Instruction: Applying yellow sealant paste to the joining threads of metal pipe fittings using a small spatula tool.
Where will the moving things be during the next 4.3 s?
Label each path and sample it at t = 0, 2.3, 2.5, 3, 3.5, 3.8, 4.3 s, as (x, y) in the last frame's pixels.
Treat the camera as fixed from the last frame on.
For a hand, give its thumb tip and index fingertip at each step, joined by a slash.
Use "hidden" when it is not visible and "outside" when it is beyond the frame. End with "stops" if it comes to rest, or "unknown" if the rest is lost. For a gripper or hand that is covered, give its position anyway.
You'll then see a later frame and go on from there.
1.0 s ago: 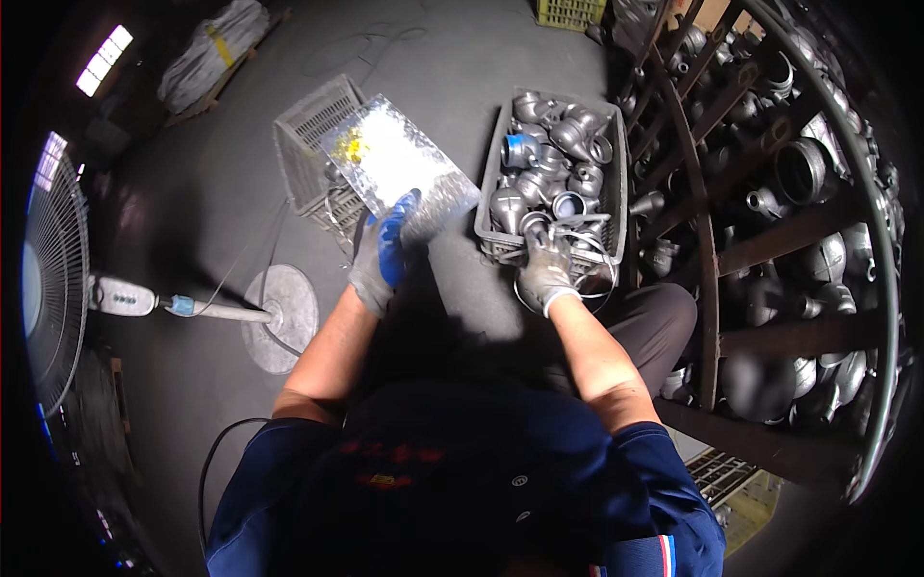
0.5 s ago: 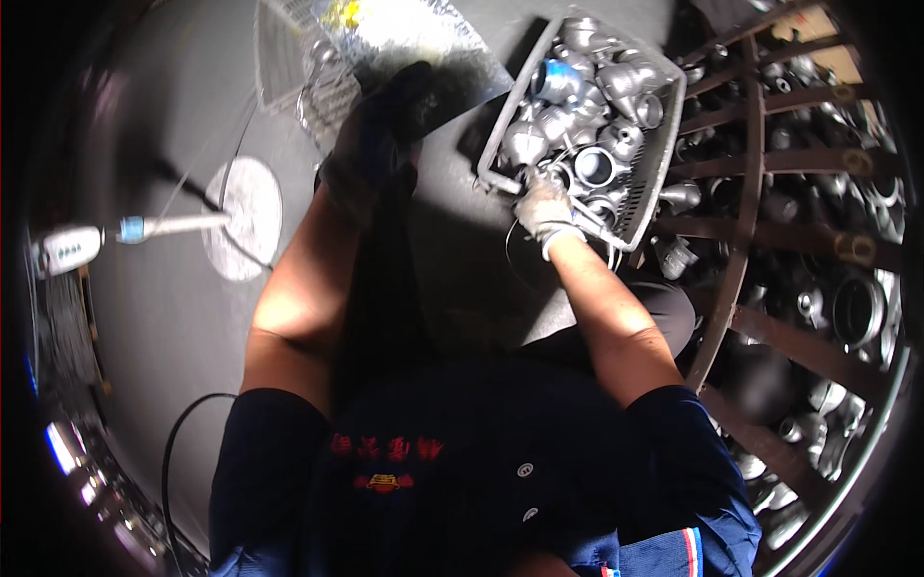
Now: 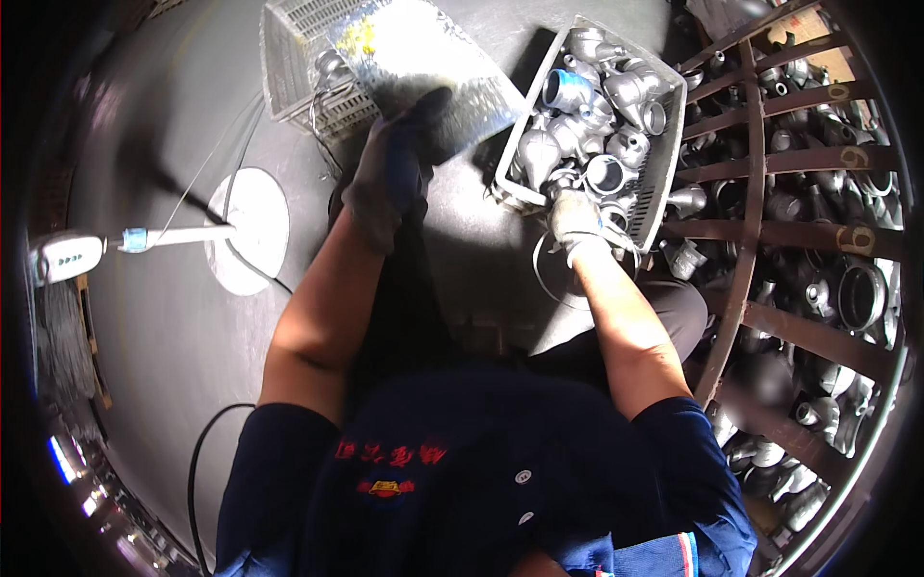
metal plate with yellow paste: (426, 79) (630, 275) (617, 256) (611, 249) (642, 221) (664, 193) (643, 224)
small metal spatula: hidden hidden hidden hidden (680, 285) (703, 267) hidden
left hand: (434, 99)/(453, 93) (578, 323)/(606, 303) (586, 305)/(605, 286) (583, 301)/(598, 279) (604, 241)/(621, 232) (536, 218)/(540, 186) (520, 214)/(527, 182)
right hand: (555, 199)/(552, 198) (565, 321)/(583, 275) (579, 307)/(586, 261) (633, 273)/(617, 247) (662, 286)/(656, 273) (687, 279)/(683, 257) (651, 277)/(641, 264)

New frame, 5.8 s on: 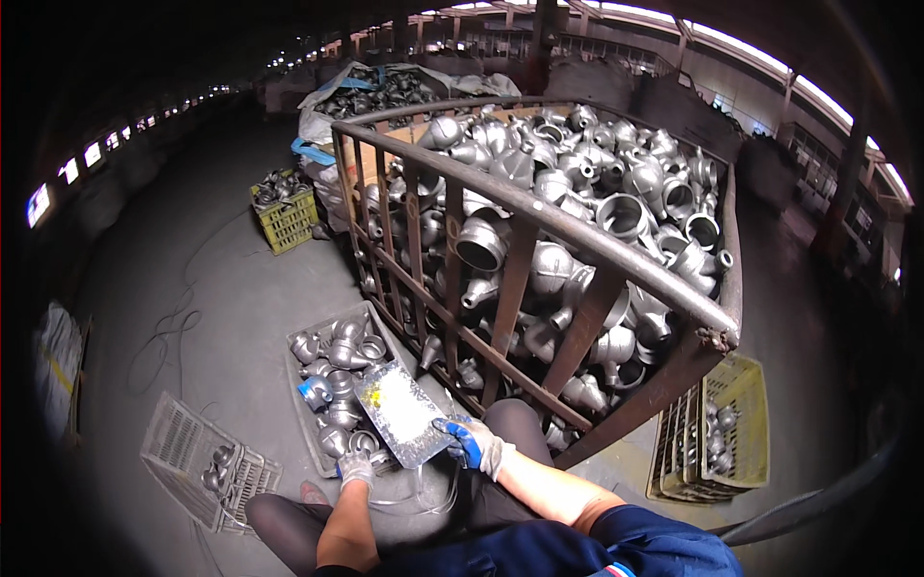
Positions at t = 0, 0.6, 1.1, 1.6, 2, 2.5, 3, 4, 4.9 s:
metal plate with yellow paste: (403, 414) (391, 417) (369, 457) (339, 459) (352, 442) (374, 430) (426, 433) stops
small metal spatula: hidden hidden hidden hidden (402, 399) (400, 347) (416, 331) (437, 397) (433, 394)
left hand: (366, 457)/(364, 455) (374, 483)/(373, 478) (379, 488)/(368, 459) (345, 497)/(340, 473) (364, 469)/(360, 452) (384, 454)/(384, 439) (420, 452)/(420, 437) stops
right hand: (438, 421)/(440, 426) (430, 426)/(433, 432) (422, 449)/(418, 445) (461, 443)/(448, 427) (403, 417)/(392, 412) (399, 371)/(391, 369) (416, 347)/(408, 343) (448, 404)/(442, 398) (443, 400)/(435, 397)

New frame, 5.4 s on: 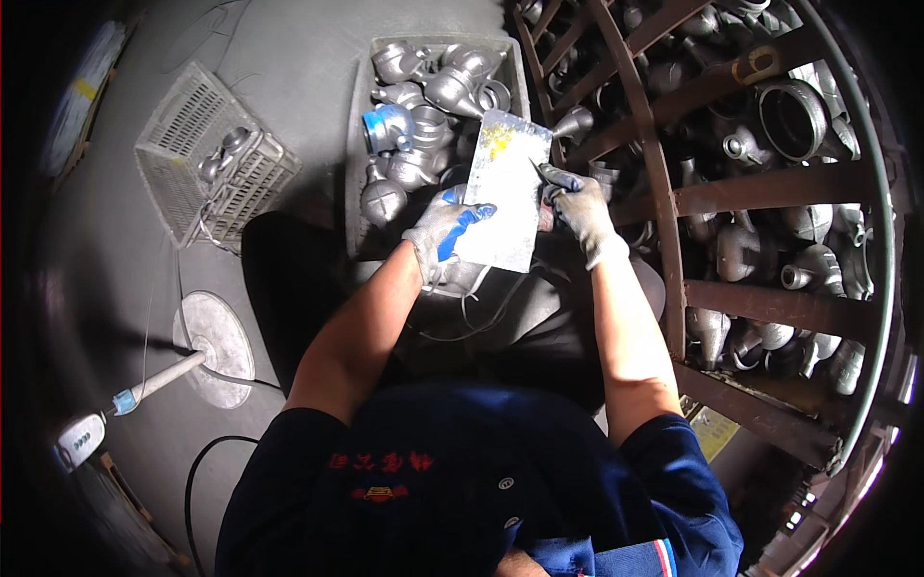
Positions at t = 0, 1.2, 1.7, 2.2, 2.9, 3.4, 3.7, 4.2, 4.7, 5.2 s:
metal plate with yellow paste: (504, 189) (325, 304) (334, 298) (336, 292) (338, 294) (340, 292) (339, 292) (338, 289) (337, 296) (331, 289)
small metal spatula: (543, 172) (384, 257) (393, 262) (380, 255) (385, 264) (396, 243) (398, 230) (375, 241) (383, 254) (557, 179)
left hand: (493, 211)/(502, 195) (312, 340)/(319, 308) (322, 332)/(327, 305) (326, 326)/(328, 298) (328, 325)/(330, 301) (327, 322)/(327, 293) (328, 323)/(327, 293) (325, 321)/(325, 290) (327, 322)/(330, 294) (315, 327)/(312, 298)
right hand: (553, 191)/(545, 177) (416, 276)/(399, 256) (422, 285)/(408, 264) (400, 280)/(389, 260) (406, 278)/(392, 264) (411, 263)/(401, 248) (409, 262)/(397, 250) (389, 257)/(378, 241) (398, 270)/(388, 255) (555, 191)/(547, 186)

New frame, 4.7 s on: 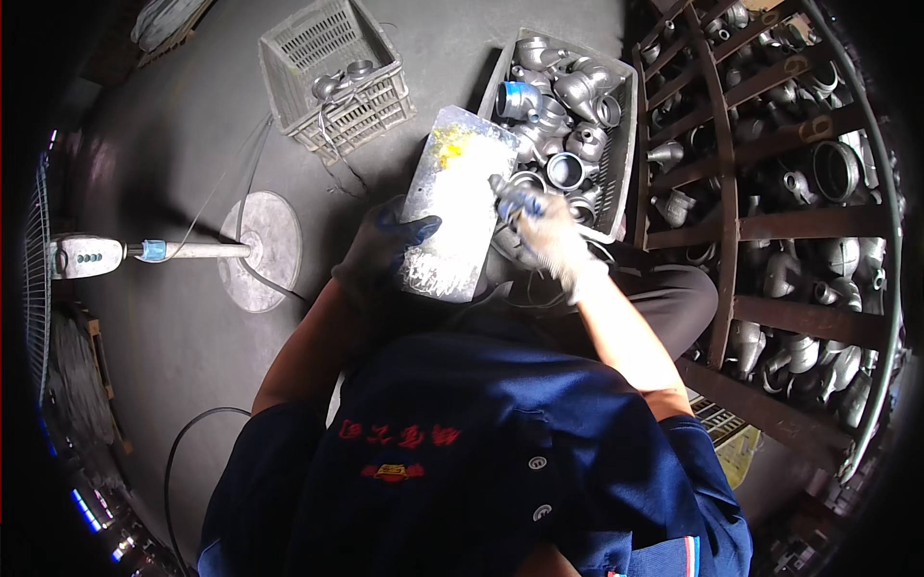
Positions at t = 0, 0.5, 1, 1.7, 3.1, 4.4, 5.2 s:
small metal spatula: (500, 189) (648, 189) (636, 193) (635, 177) (630, 196) (500, 179) (494, 185)
left hand: (438, 219)/(445, 201) (418, 224)/(423, 201) (411, 231)/(414, 212) (409, 217)/(409, 210) (415, 220)/(422, 203) (435, 219)/(438, 201) (436, 221)/(440, 199)
right hand: (509, 206)/(501, 193) (644, 198)/(637, 194) (634, 208)/(633, 205) (630, 193)/(624, 185) (634, 201)/(630, 188) (521, 205)/(506, 191) (504, 195)/(496, 191)

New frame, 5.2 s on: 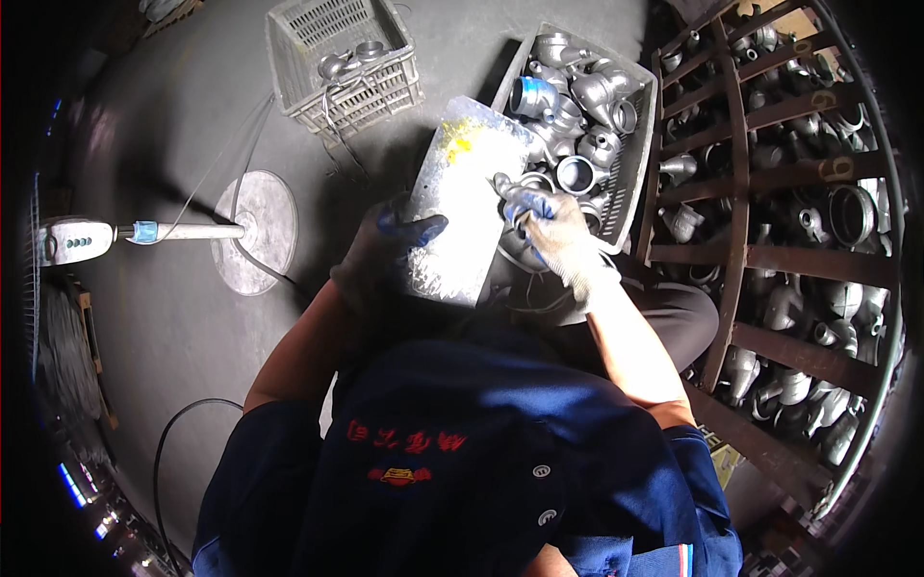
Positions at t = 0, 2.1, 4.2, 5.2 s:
small metal spatula: (502, 186) (527, 187) (651, 203) (646, 203)
left hand: (440, 221)/(445, 196) (441, 214)/(447, 195) (409, 219)/(414, 206) (412, 217)/(422, 208)
right hand: (512, 198)/(503, 191) (531, 205)/(520, 194) (645, 208)/(643, 204) (651, 219)/(646, 210)

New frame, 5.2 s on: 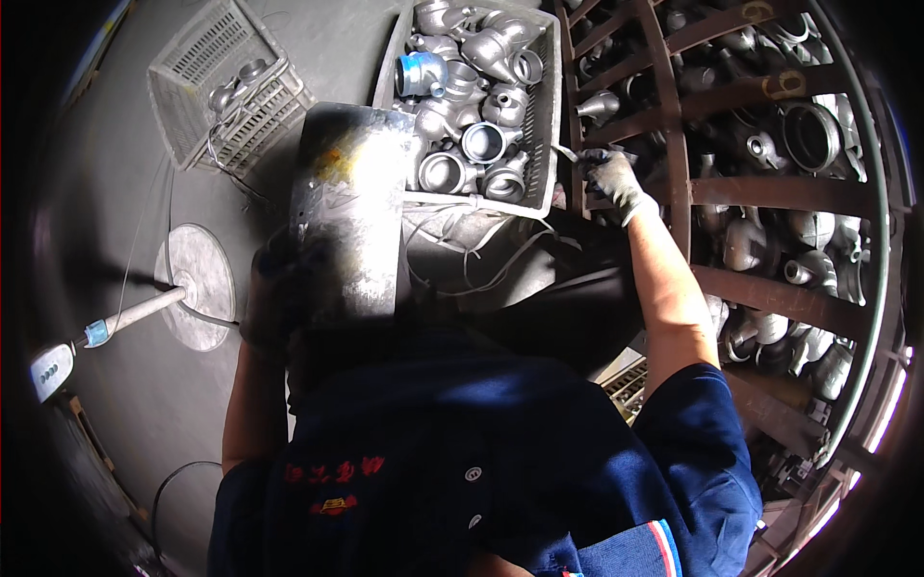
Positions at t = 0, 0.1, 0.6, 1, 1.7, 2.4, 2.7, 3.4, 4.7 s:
metal plate with yellow paste: (349, 209) (353, 207) (333, 148) (448, 133) (447, 133) (453, 137) (454, 138) (448, 135) (456, 143)
small metal spatula: (572, 154) (551, 152) (557, 165) (661, 377) (668, 351) (695, 374) (694, 369) (700, 375) (677, 366)
left hand: (310, 251)/(319, 236) (315, 247)/(320, 232) (297, 236)/(303, 210) (422, 132)/(435, 123) (432, 131)/(438, 131) (436, 135)/(441, 133) (440, 140)/(446, 136) (430, 138)/(435, 132) (439, 144)/(442, 140)
right hand: (580, 171)/(573, 161) (563, 167)/(553, 154) (555, 206)/(553, 169) (638, 406)/(657, 378) (648, 353)/(669, 344) (674, 374)/(698, 365) (686, 371)/(698, 358) (679, 374)/(704, 369) (661, 371)/(675, 357)

